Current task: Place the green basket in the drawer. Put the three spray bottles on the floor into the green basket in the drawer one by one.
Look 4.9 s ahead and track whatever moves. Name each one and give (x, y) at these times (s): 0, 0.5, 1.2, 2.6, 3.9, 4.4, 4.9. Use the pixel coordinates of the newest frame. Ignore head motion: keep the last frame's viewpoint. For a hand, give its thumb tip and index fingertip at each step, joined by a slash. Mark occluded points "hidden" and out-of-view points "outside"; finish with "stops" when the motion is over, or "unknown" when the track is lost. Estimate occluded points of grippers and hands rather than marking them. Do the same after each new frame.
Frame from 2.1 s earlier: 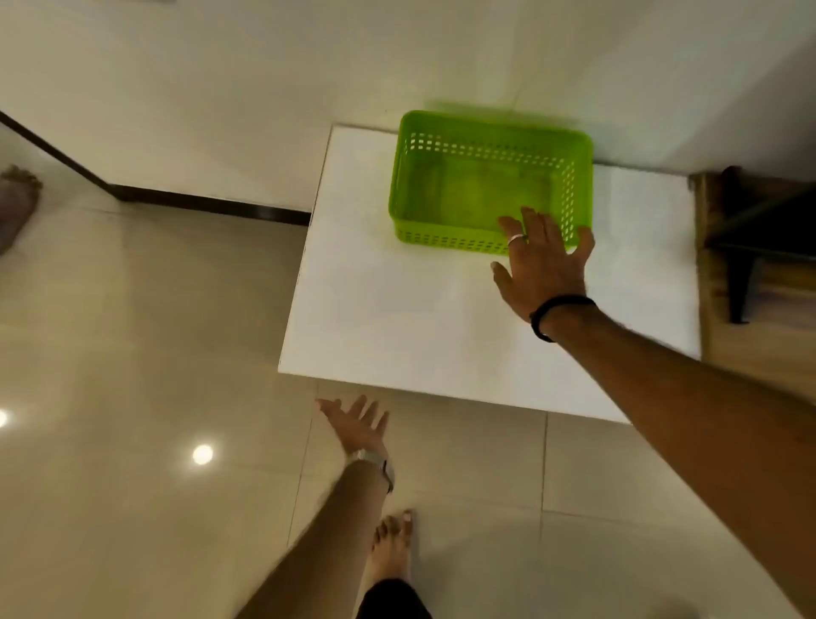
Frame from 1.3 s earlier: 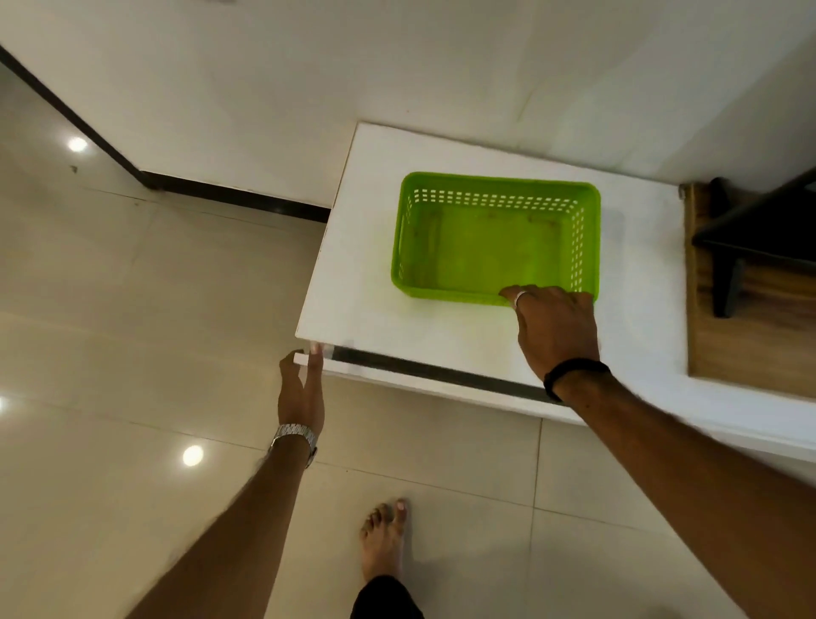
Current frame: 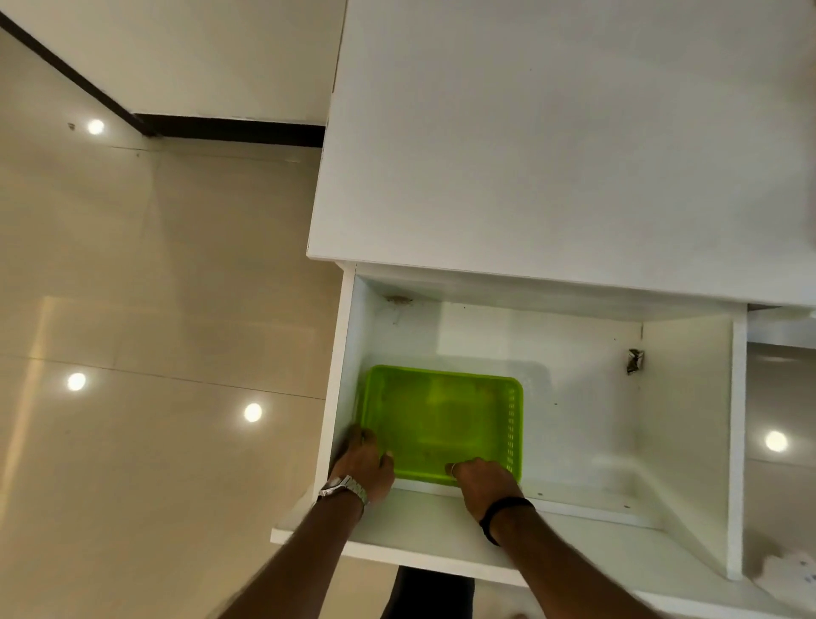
spray bottle with red collar: hidden hidden outside outside (589, 444) (408, 443) (384, 438)
left hand: (387, 450)/(367, 431) (441, 502)/(428, 454) outside outside (556, 447)/(548, 396) (354, 409)/(371, 373) (377, 401)/(387, 383)
right hand: (470, 476)/(453, 461) (522, 538)/(495, 499) outside outside (619, 458)/(626, 403) (418, 459)/(412, 439) (371, 457)/(377, 447)

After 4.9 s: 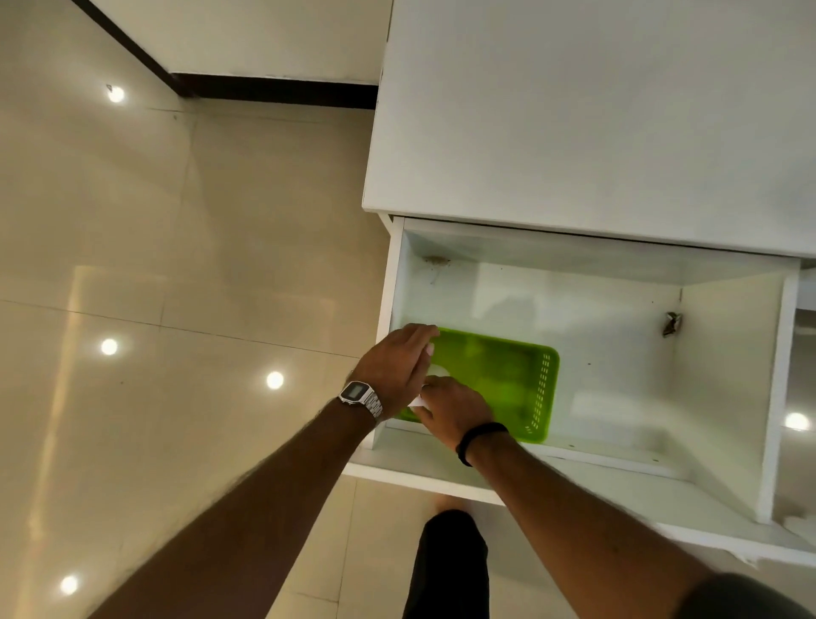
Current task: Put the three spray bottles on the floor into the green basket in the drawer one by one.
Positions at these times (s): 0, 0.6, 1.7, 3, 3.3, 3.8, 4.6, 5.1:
spray bottle with pink and blue nozzle: outside outside outside outside outside (574, 404) (469, 404) (479, 410)
left hand: (426, 348)/(435, 333) (618, 403)/(601, 329) outside outside outside (466, 391)/(440, 332) (406, 400)/(405, 362) (421, 408)/(418, 370)
right hand: (417, 403)/(420, 396) (636, 424)/(685, 368) outside outside outside (599, 399)/(599, 371) (469, 411)/(470, 405) (482, 433)/(486, 397)

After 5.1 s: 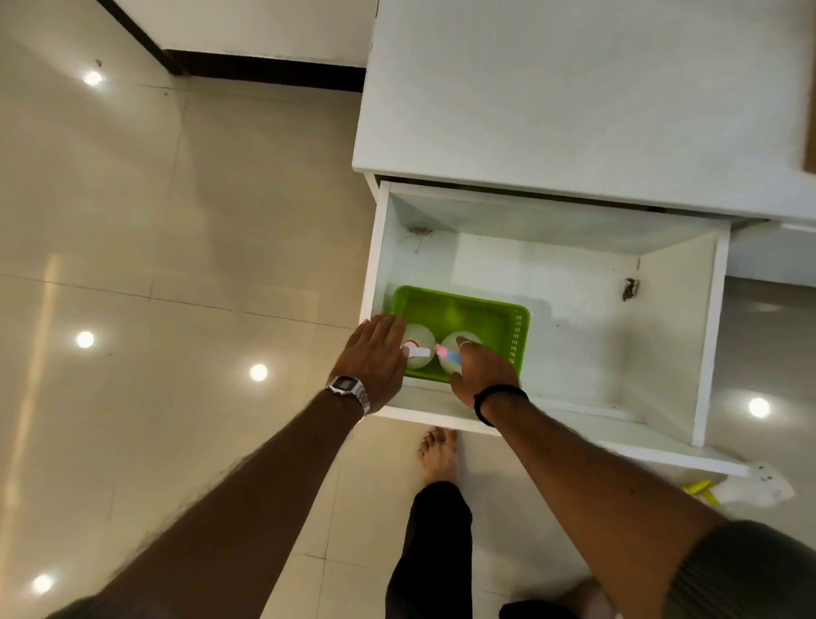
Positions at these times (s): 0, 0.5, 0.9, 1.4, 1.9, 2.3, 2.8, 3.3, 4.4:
spray bottle with yellow trigger: (746, 488) (746, 488) (746, 488) (746, 488) (746, 498) outside outside outside (499, 326)
left hand: (404, 348)/(402, 317) (690, 342)/(687, 277) outside (783, 536)/(810, 499) (785, 521)/(779, 482) outside outside (660, 304)/(637, 238) (441, 347)/(426, 311)
right hand: (459, 374)/(463, 345) (702, 380)/(762, 331) outside (780, 566)/(815, 561) (749, 539)/(768, 535) outside outside outside (507, 332)/(501, 325)

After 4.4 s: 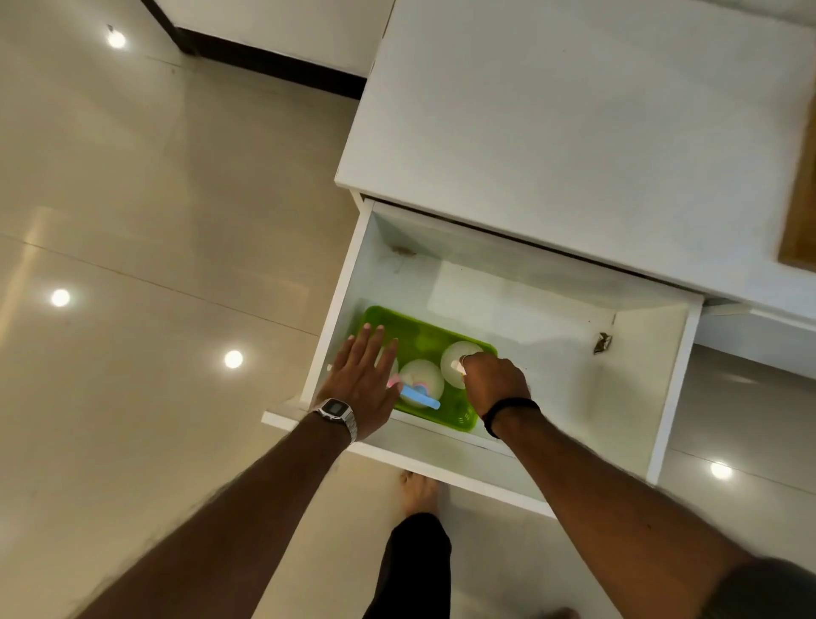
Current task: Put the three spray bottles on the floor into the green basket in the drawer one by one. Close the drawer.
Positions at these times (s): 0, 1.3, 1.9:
white drawer: (497, 355) (504, 371) (522, 307)
spray bottle with yellow trigger: (462, 365) (483, 369) (483, 369)
left hand: (398, 379)/(390, 337) (331, 371)/(360, 390) (379, 260)/(389, 300)
right hand: (469, 372)/(465, 363) (624, 487)/(569, 500) (648, 366)/(604, 387)

